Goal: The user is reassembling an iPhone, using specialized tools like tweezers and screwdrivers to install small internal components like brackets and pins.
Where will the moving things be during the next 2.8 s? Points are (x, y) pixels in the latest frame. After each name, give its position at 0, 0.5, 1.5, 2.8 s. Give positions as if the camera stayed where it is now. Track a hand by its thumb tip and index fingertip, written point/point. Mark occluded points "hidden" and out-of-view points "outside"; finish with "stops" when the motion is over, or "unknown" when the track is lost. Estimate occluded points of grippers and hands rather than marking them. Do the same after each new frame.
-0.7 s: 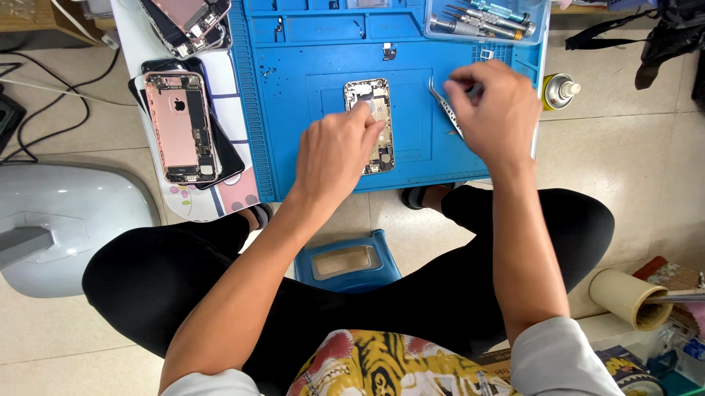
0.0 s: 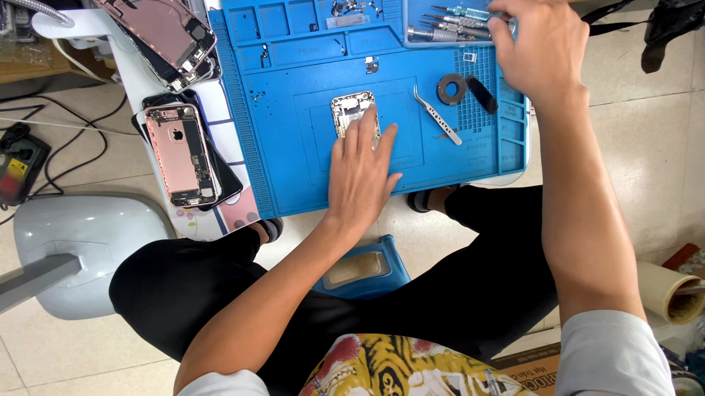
precision screwdriver: (471, 13) (477, 13) (419, 68) (391, 80)
right hand: (495, 19)/(495, 6) (489, 21)/(498, 16) (408, 67)/(416, 65) (379, 84)/(382, 81)

